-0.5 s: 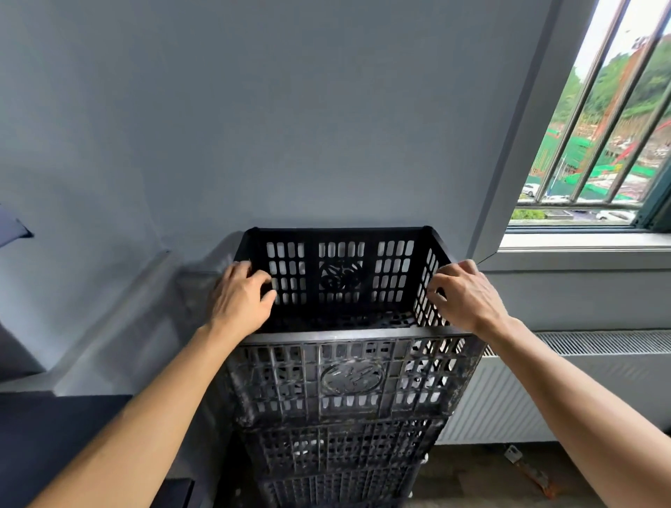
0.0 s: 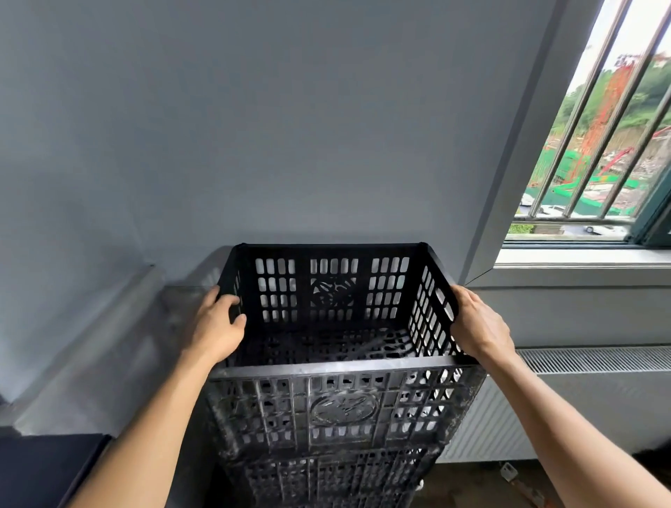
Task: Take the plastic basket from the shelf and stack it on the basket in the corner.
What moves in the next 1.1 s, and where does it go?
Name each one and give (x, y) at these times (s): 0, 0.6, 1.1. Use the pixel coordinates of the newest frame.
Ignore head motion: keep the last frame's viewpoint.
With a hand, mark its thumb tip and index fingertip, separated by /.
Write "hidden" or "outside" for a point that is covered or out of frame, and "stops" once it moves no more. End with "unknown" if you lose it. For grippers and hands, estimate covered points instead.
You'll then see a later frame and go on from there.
left hand: (240, 316)/(236, 301) (254, 317)/(249, 320) (246, 311)/(241, 316)
right hand: (462, 319)/(450, 283) (467, 319)/(456, 290) (468, 309)/(460, 308)

